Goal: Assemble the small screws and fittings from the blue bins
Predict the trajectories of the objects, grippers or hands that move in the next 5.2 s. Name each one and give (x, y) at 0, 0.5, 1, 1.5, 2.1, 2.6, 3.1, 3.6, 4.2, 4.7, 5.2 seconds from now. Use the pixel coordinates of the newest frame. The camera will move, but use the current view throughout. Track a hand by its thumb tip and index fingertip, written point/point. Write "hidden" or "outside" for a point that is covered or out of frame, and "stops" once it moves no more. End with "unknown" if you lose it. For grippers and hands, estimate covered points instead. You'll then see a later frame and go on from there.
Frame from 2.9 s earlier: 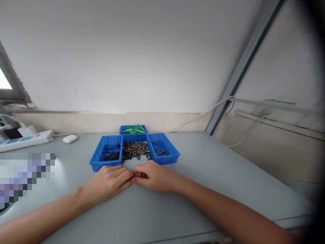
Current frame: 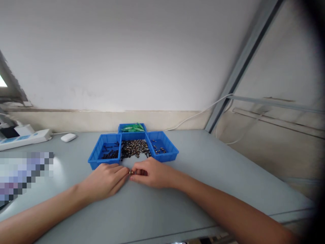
right hand: (132, 180)/(136, 181) (131, 178)/(137, 182) (131, 176)/(137, 182) (130, 175)/(134, 179) (134, 175)/(132, 173) (134, 176)/(134, 175) (133, 177)/(135, 178) stops

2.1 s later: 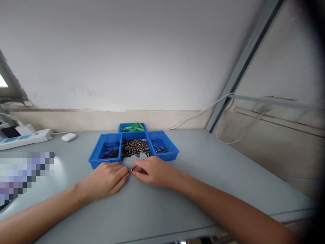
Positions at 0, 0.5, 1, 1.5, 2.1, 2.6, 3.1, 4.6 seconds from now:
right hand: (134, 174)/(133, 172) (134, 175)/(135, 175) (133, 176)/(135, 177) (133, 176)/(135, 178) (134, 177)/(134, 180) (133, 177)/(134, 178) (134, 177)/(133, 178) (133, 175)/(137, 180)

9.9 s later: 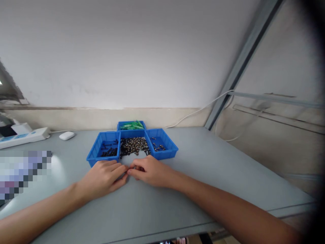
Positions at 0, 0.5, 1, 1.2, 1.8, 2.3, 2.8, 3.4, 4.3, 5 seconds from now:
right hand: (129, 173)/(134, 177) (131, 175)/(131, 176) (131, 173)/(132, 176) (131, 174)/(131, 176) (132, 176)/(132, 177) (133, 173)/(133, 176) (129, 172)/(134, 177) (132, 174)/(132, 176) (135, 174)/(134, 172) (131, 178)/(129, 172)

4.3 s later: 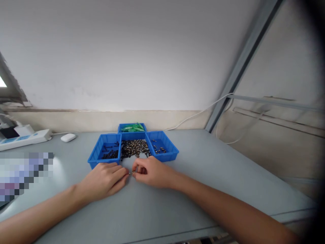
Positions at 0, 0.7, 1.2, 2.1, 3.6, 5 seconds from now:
left hand: (127, 177)/(122, 181) (128, 179)/(123, 184) (128, 179)/(123, 184) (127, 177)/(122, 183) (128, 178)/(126, 181) (128, 174)/(128, 178)

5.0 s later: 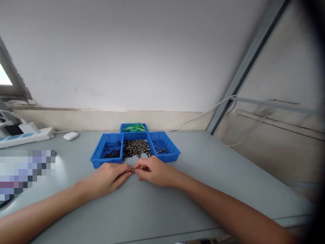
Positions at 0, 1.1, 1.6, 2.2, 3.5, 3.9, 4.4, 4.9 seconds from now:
small brass and black fitting with screw: (133, 171) (131, 175) (133, 168) (155, 143) hidden hidden hidden hidden
small black screw: hidden hidden hidden hidden (126, 157) (126, 157) (130, 160) (135, 171)
left hand: (130, 173)/(130, 177) (131, 177)/(131, 177) (129, 175)/(128, 175) (128, 177)/(125, 180) (126, 172)/(123, 164) (128, 171)/(124, 159) (128, 172)/(125, 167) (132, 175)/(130, 177)
right hand: (138, 173)/(135, 176) (137, 177)/(137, 179) (138, 172)/(137, 173) (158, 144)/(159, 147) (137, 179)/(137, 177) (137, 180)/(137, 178) (138, 179)/(137, 177) (137, 173)/(136, 172)

